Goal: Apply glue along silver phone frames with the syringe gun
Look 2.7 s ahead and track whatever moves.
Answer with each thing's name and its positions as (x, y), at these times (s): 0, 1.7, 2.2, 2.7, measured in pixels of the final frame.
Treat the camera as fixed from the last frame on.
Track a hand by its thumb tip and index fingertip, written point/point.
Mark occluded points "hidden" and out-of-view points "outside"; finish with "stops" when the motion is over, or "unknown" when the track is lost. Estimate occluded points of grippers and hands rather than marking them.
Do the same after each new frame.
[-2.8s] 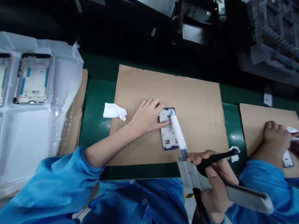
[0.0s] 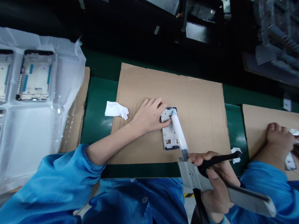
syringe glue gun: (192, 172) hidden hidden (219, 181)
silver phone frame: (170, 129) (154, 64) (151, 55) (151, 55)
silver phone frame: (35, 75) (35, 75) (37, 77) (3, 59)
left hand: (170, 120)/(167, 111) (156, 74)/(149, 53) (52, 84)/(21, 81) (2, 36)/outside

